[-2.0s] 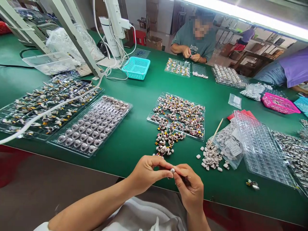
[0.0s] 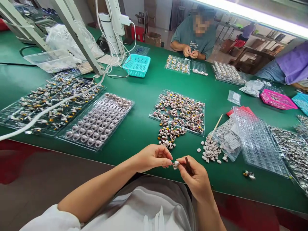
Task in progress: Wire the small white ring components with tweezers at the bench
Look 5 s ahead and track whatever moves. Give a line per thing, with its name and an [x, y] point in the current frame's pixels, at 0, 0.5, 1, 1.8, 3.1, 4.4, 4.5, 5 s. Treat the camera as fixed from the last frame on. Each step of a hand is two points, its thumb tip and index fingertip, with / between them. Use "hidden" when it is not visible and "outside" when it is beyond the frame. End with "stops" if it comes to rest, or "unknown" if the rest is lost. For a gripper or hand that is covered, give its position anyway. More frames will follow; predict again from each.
white ring component: [176, 165] [181, 165] [177, 165] [174, 150] [175, 156] [174, 155] [173, 157] [173, 162]
metal tweezers: [188, 166] [195, 172] hidden hidden [190, 162] [186, 158] [185, 161] [182, 165]
left hand: [175, 164]/[172, 162] [178, 166]/[177, 164] [180, 167]/[177, 162] [179, 150]/[177, 147] [177, 156]/[178, 154] [181, 157]/[176, 154] [179, 158]/[176, 155] [178, 164]/[174, 159]
right hand: [180, 165]/[176, 164] [187, 165]/[183, 161] [183, 161]/[176, 160] [176, 156]/[177, 152] [179, 160]/[178, 159] [178, 158]/[174, 157] [177, 159]/[174, 159] [178, 165]/[175, 167]

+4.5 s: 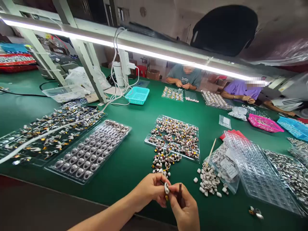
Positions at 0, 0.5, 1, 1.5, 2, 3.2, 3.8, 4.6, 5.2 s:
white ring component: [167, 190] [167, 196] [172, 189] [169, 192] [167, 192] [168, 195] [164, 191] [167, 189] [167, 189]
metal tweezers: [180, 194] [176, 199] [179, 187] [177, 186] [175, 188] [174, 210] [195, 207] [195, 215] [193, 213]
left hand: [173, 190]/[170, 186] [172, 198]/[168, 192] [171, 196]/[173, 189] [168, 200]/[168, 195] [167, 200]/[169, 197] [168, 194]/[168, 188] [168, 191]/[167, 189] [169, 189]/[170, 185] [168, 189]/[171, 185]
right hand: [171, 192]/[168, 192] [172, 201]/[169, 204] [173, 191]/[172, 194] [171, 192]/[169, 196] [168, 192]/[167, 196] [172, 206]/[166, 199] [186, 199]/[179, 193] [187, 211]/[186, 203] [182, 208]/[182, 200]

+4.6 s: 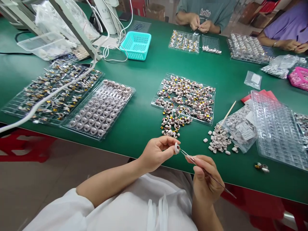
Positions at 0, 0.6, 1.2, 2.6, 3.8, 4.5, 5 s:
white ring component: [177, 148] [176, 148] [177, 152] [181, 154] stops
metal tweezers: [206, 172] [203, 170] [205, 165] [193, 152] [199, 154] [192, 154] [197, 154]
left hand: [179, 149]/[180, 145] [178, 148]/[180, 145] [177, 151]/[181, 148] [183, 155]/[187, 151] [183, 152]/[184, 149] [182, 152]/[183, 148] [181, 154]/[184, 149]
right hand: [196, 167]/[197, 162] [191, 164]/[192, 159] [195, 161]/[194, 158] [183, 152]/[183, 153] [187, 156]/[187, 153] [184, 156]/[181, 156] [184, 156]/[185, 156]

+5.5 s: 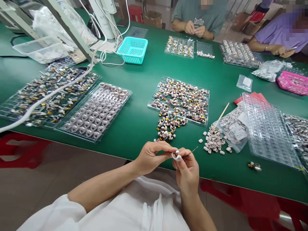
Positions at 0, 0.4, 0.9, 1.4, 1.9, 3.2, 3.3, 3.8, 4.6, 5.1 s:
white ring component: [177, 156] [173, 158] [176, 158] [174, 155] [173, 157] [175, 149] [178, 149] [173, 151] stops
metal tweezers: [190, 153] [186, 155] [190, 155] [184, 171] [179, 186] [214, 164] [210, 163] [186, 158] [188, 158] [189, 159]
small white cap: hidden hidden hidden hidden hidden [206, 152] [194, 156] [178, 148] [175, 150] hidden
left hand: [174, 156]/[178, 152] [172, 157]/[176, 156] [176, 161]/[179, 153] [175, 155]/[178, 152] [176, 156]/[178, 154] [178, 148]/[179, 148] [181, 149]/[181, 148] [175, 149]/[180, 148] [174, 149]/[176, 148] [173, 151]/[177, 147]
right hand: [179, 157]/[179, 157] [174, 160]/[178, 156] [178, 157]/[180, 155] [176, 160]/[176, 155] [175, 164]/[177, 161] [206, 157]/[204, 155] [197, 158]/[196, 158] [180, 153]/[179, 148] [177, 154]/[176, 150] [177, 154]/[176, 150]

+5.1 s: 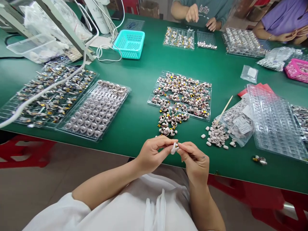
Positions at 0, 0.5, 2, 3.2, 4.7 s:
white ring component: [174, 148] [175, 149] [175, 156] [181, 166] [173, 161]
metal tweezers: [192, 155] [192, 155] [187, 158] [197, 182] [187, 185]
left hand: [175, 147]/[179, 144] [175, 148]/[181, 143] [173, 154]/[180, 151] [178, 172]/[185, 153] [177, 158]/[175, 159]
right hand: [179, 151]/[178, 146] [178, 150]/[178, 146] [176, 155]/[175, 151] [177, 165]/[173, 161] [175, 161]/[174, 152]

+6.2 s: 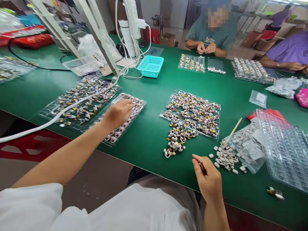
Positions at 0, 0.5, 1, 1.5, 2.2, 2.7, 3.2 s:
metal tweezers: [203, 168] [197, 162] [206, 170] [202, 171] [201, 174] [197, 179] [198, 173]
white ring component: hidden [187, 153] [190, 167] [186, 170] [187, 167] stops
left hand: [134, 112]/[138, 110] [174, 153]/[179, 148] [186, 172]/[188, 162] [184, 166]/[185, 162] [186, 169]/[187, 164] [185, 166]/[185, 162] [185, 169]/[186, 164]
right hand: [195, 162]/[191, 157] [190, 157]/[189, 159] [195, 168]/[193, 167] [190, 169]/[188, 165] [191, 169]/[189, 166] [188, 171]/[187, 166] [188, 170]/[186, 167]

